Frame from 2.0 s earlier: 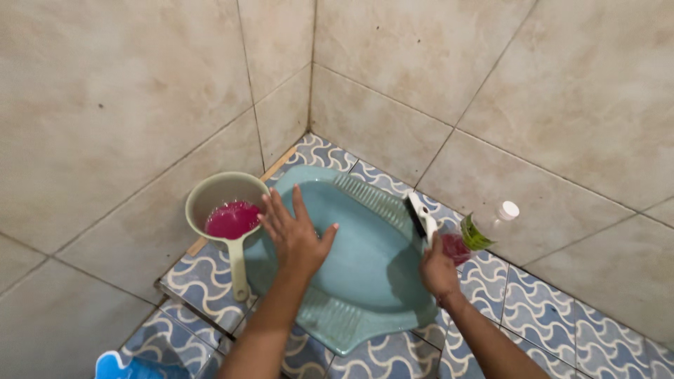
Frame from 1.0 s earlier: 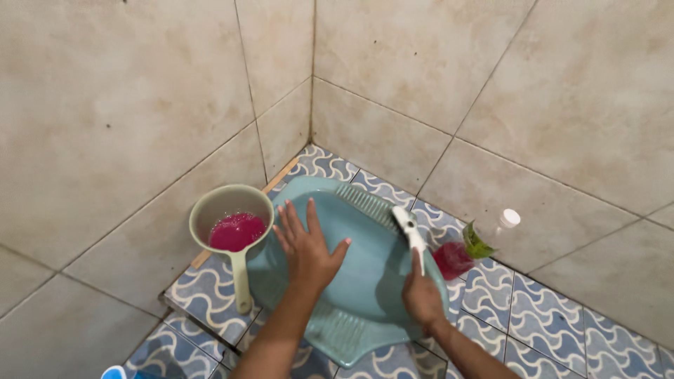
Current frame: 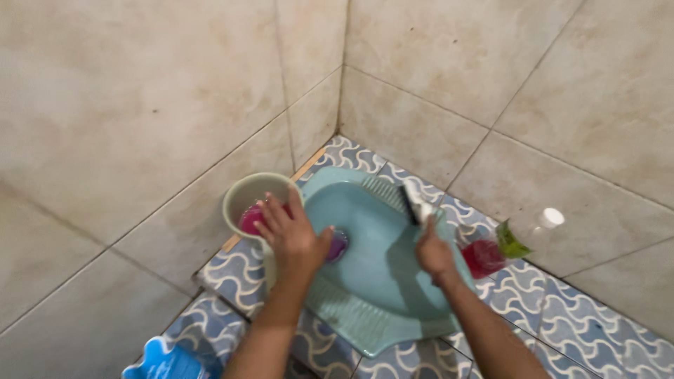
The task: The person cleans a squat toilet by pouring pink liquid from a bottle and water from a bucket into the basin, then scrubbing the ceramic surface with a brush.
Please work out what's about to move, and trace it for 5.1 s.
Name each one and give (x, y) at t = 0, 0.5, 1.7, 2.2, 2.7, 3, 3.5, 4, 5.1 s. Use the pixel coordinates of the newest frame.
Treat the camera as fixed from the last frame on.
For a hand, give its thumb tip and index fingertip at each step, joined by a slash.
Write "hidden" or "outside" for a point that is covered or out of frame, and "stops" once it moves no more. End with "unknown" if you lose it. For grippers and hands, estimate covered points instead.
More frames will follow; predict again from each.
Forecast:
white scrub brush with black bristles: (415, 202) (416, 207) (441, 205) (413, 202) (414, 199) (407, 202) (418, 204) (444, 215) (369, 204)
pale green plastic water dipper: (259, 208) (275, 200) (391, 167) (313, 174) (287, 193) stops
left hand: (333, 227)/(288, 188) (308, 232)/(306, 242) (393, 209)/(381, 210) (315, 210)/(310, 219) (291, 229)/(283, 237) (282, 237)/(275, 246) (295, 227)/(248, 213) (363, 215)/(318, 182) (355, 202)/(341, 190)
right hand: (420, 243)/(429, 217) (422, 236)/(433, 219) (447, 229)/(457, 217) (423, 240)/(433, 216) (413, 230)/(426, 211) (414, 238)/(424, 216) (425, 243)/(436, 221) (438, 246)/(452, 226) (386, 235)/(391, 215)

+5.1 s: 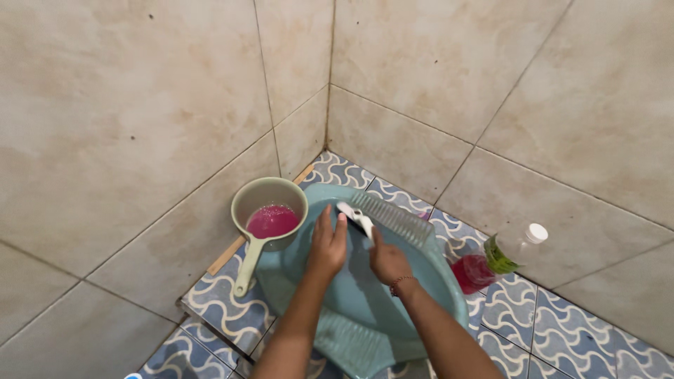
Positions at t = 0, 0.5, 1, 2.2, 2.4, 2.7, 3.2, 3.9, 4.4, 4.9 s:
white scrub brush with black bristles: (357, 218) (407, 213) (398, 214) (388, 212) (431, 216) (408, 215) (430, 225) (427, 226) (403, 221) (414, 214)
left hand: (343, 218)/(328, 206) (346, 219)/(333, 207) (356, 227)/(343, 211) (351, 227)/(340, 214) (345, 225)/(335, 211) (345, 226)/(336, 213) (339, 225)/(330, 213) (361, 243)/(351, 224) (353, 236)/(344, 222) (346, 235)/(336, 220)
right hand: (375, 249)/(379, 228) (417, 254)/(423, 231) (412, 257)/(416, 231) (399, 252)/(407, 229) (427, 249)/(442, 227) (410, 248)/(422, 224) (431, 267)/(440, 241) (430, 271)/(440, 246) (414, 269)/(422, 242) (415, 249)/(424, 227)

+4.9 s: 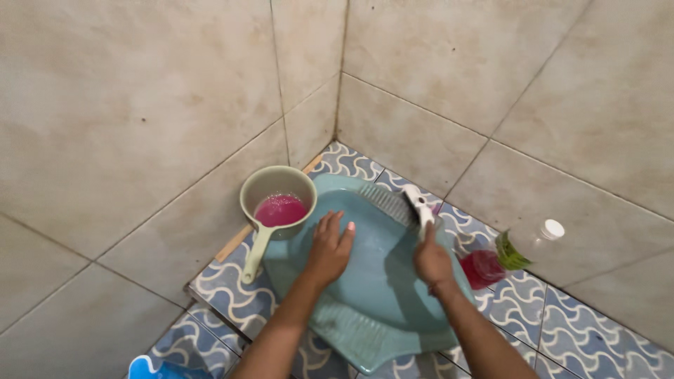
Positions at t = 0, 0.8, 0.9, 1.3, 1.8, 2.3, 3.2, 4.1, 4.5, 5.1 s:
white scrub brush with black bristles: (419, 207) (366, 193) (366, 192) (381, 192) (414, 207) (442, 218) (418, 207) (419, 218) (427, 212) (406, 200)
left hand: (349, 227)/(340, 212) (342, 228)/(334, 213) (341, 228)/(333, 213) (338, 228)/(330, 213) (348, 232)/(340, 215) (369, 237)/(360, 220) (357, 237)/(349, 219) (349, 234)/(340, 217) stops
right hand: (419, 243)/(429, 221) (375, 225)/(384, 206) (373, 222)/(382, 204) (379, 219)/(389, 200) (421, 244)/(428, 221) (444, 260)/(452, 236) (424, 246)/(433, 223) (435, 261)/(439, 232) (432, 252)/(440, 224) (412, 240)/(419, 213)

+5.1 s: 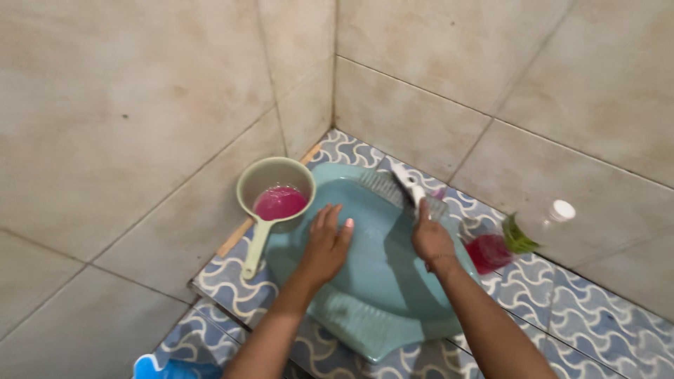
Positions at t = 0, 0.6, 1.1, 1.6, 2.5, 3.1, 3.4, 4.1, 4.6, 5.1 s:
white scrub brush with black bristles: (410, 187) (345, 183) (381, 175) (415, 186) (439, 195) (366, 175) (340, 178) (321, 202) (299, 242) (334, 220)
pale green plastic water dipper: (275, 196) (275, 196) (275, 196) (275, 196) (275, 196) (278, 195) (286, 184) (279, 155) (283, 161) (264, 178)
left hand: (348, 224)/(338, 206) (340, 220)/(331, 201) (343, 219)/(334, 200) (359, 220)/(350, 202) (366, 226)/(356, 207) (280, 239)/(235, 206) (279, 214)/(248, 191) (268, 200)/(239, 176) (271, 198)/(243, 175) (250, 216)/(224, 195)
right hand: (417, 228)/(424, 200) (368, 218)/(373, 192) (393, 205)/(396, 188) (426, 227)/(432, 200) (450, 239)/(455, 210) (386, 213)/(388, 190) (360, 209)/(361, 185) (344, 238)/(341, 205) (333, 267)/(314, 242) (365, 252)/(359, 228)

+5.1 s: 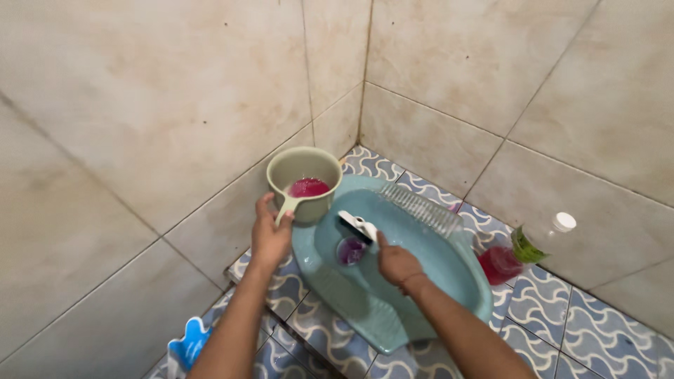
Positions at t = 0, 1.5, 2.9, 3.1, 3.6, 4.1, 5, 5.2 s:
white scrub brush with black bristles: (359, 227) (346, 266) (388, 272) (405, 239) (368, 267) (345, 234) (378, 209) (387, 230)
pale green plastic water dipper: (303, 184) (260, 271) stops
left hand: (289, 214)/(270, 196) (290, 218)/(261, 220) (319, 216)/(306, 216) (332, 222)/(316, 218) (329, 222)/(317, 221) (303, 222)/(299, 213) (307, 216)/(297, 216) (307, 217)/(298, 217)
right hand: (386, 257)/(382, 236) (378, 312)/(369, 280) (417, 306)/(409, 273) (434, 267)/(426, 247) (392, 278)/(386, 263) (364, 260)/(366, 267) (392, 230)/(399, 226) (410, 242)/(417, 240)

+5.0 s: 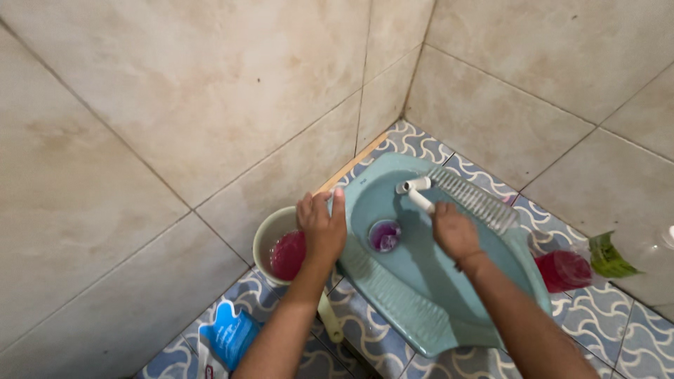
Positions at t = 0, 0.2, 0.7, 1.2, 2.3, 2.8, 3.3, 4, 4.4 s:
white scrub brush with black bristles: (416, 192) (422, 215) (440, 204) (466, 228) (490, 240) (429, 274) (449, 233) (436, 234) (462, 248)
left hand: (341, 197)/(329, 195) (341, 197)/(329, 196) (358, 201)/(346, 200) (408, 213)/(395, 210) (427, 230)/(411, 227) (420, 229)/(406, 223) (398, 228)/(384, 222) (378, 230)/(373, 218) (406, 231)/(392, 224)
right hand: (430, 216)/(437, 213) (448, 231)/(454, 230) (470, 230)/(480, 232) (495, 253)/(503, 254) (518, 277)/(534, 282) (457, 300)/(468, 294) (470, 268)/(460, 245) (463, 267)/(456, 244) (490, 285)/(481, 259)

